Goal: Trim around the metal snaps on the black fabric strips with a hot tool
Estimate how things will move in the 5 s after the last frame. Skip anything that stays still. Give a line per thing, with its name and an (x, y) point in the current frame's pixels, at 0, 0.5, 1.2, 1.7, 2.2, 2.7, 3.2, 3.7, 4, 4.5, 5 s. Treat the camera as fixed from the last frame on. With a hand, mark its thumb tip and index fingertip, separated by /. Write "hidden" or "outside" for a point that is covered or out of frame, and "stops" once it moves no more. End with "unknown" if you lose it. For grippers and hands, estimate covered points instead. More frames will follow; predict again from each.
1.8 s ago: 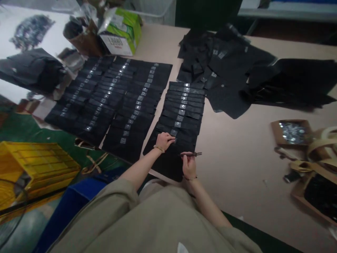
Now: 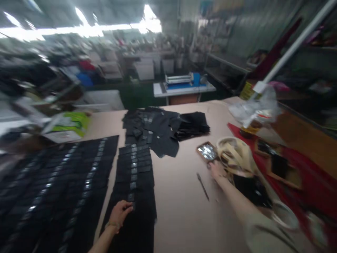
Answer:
white-handled two-pronged tool: hidden hidden (148, 212) (146, 203) (144, 203) (129, 212) (137, 216) (134, 217) (147, 196) (142, 198) (126, 205)

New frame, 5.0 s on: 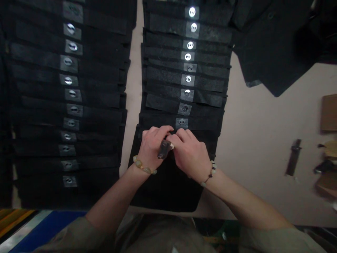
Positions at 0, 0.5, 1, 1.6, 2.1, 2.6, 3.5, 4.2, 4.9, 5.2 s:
white-handled two-pronged tool: (166, 148) (193, 154) (165, 150) (196, 157) (220, 123) (223, 122) (198, 128) (207, 125) (211, 108) (208, 100)
left hand: (171, 142)/(173, 132) (171, 143)/(173, 131) (171, 141)/(173, 132) (170, 141)/(169, 140) (181, 125)/(181, 118) (167, 149)/(168, 135) (178, 123)/(180, 116) (178, 121)/(179, 114) (185, 106)/(186, 106) (181, 109)/(182, 98)
right hand: (176, 143)/(171, 142) (178, 145)/(176, 146) (175, 144)/(169, 144) (182, 148)/(179, 146) (193, 122)/(197, 120) (195, 122)/(199, 119) (185, 122)/(183, 123) (188, 123)/(188, 121) (190, 108)/(189, 107) (189, 104)/(186, 104)

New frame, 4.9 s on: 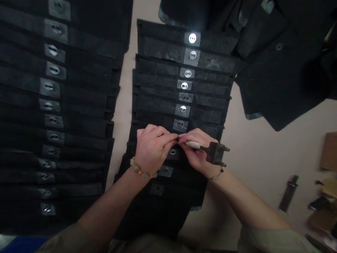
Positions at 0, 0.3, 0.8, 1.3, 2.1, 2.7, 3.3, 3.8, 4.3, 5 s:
white-handled two-pronged tool: (202, 148) (199, 140) (185, 156) (219, 128) (178, 132) (223, 110) (208, 106) (205, 126) (228, 93) (184, 84)
left hand: (176, 138)/(178, 137) (172, 139)/(174, 129) (168, 140)/(173, 131) (181, 122)/(183, 121) (174, 122)/(177, 117) (185, 108)/(186, 106) (177, 109)/(179, 99) (177, 109)/(178, 103) (185, 97)/(187, 96) (176, 99)/(180, 92)
right hand: (180, 142)/(179, 143) (179, 140)/(176, 139) (177, 143)/(174, 145) (189, 126)/(192, 125) (181, 124)/(176, 126) (191, 112)/(195, 109) (185, 106)/(182, 107) (185, 113)/(181, 114) (196, 97)/(199, 95) (187, 95)/(180, 92)

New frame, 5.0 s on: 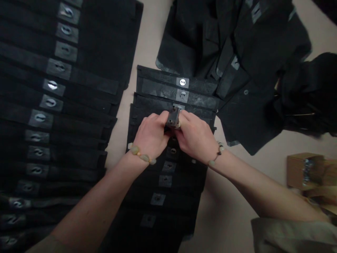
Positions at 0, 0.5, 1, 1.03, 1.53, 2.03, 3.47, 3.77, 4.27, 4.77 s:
white-handled two-pronged tool: (175, 119) (217, 144) (226, 153) (230, 157) (203, 131) (203, 161) (292, 168) (211, 119) (202, 116) (188, 116)
left hand: (168, 130)/(171, 124) (166, 130)/(172, 124) (166, 130)/(171, 123) (166, 130)/(171, 123) (166, 130)/(171, 124) (167, 130)/(170, 124) (176, 119)/(177, 119) (176, 119)/(178, 118) (174, 119)/(177, 119) (169, 119)/(174, 112)
right hand: (178, 129)/(171, 125) (192, 141)/(192, 139) (190, 141)/(191, 139) (190, 143)/(191, 140) (185, 130)/(186, 128) (182, 160)/(182, 157) (223, 152)/(240, 151) (188, 119)/(195, 115) (181, 118)/(185, 115) (175, 117)/(175, 117)

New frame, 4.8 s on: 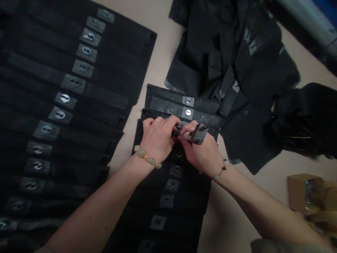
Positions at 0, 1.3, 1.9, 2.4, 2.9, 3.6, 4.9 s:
white-handled two-pronged tool: (193, 135) (204, 116) (192, 124) (226, 108) (203, 99) (217, 108) (193, 76)
left hand: (174, 136)/(179, 129) (181, 126)/(184, 118) (178, 127)/(182, 120) (189, 114)/(191, 111) (187, 113)/(187, 107) (187, 112)/(188, 105) (180, 98)/(185, 92)
right hand: (181, 135)/(180, 135) (187, 124)/(188, 124) (185, 125)/(182, 124) (202, 112)/(207, 109) (191, 110)/(191, 108) (197, 110)/(200, 110) (185, 94)/(184, 88)

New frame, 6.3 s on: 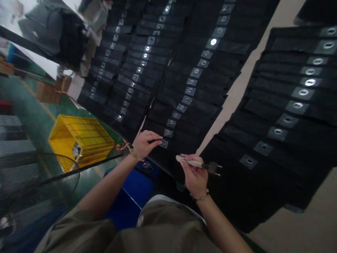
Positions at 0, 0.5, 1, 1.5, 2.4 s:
white-handled two-pronged tool: (200, 165) (173, 151) (168, 149) (157, 147) (174, 138)
left hand: (161, 141)/(162, 138) (162, 141)/(164, 141) (162, 141)/(164, 140) (160, 141)/(162, 137) (167, 131)/(169, 131)
right hand: (183, 161)/(185, 159) (165, 145)/(164, 143) (162, 142)/(160, 142) (159, 141)/(156, 141) (167, 131)/(165, 131)

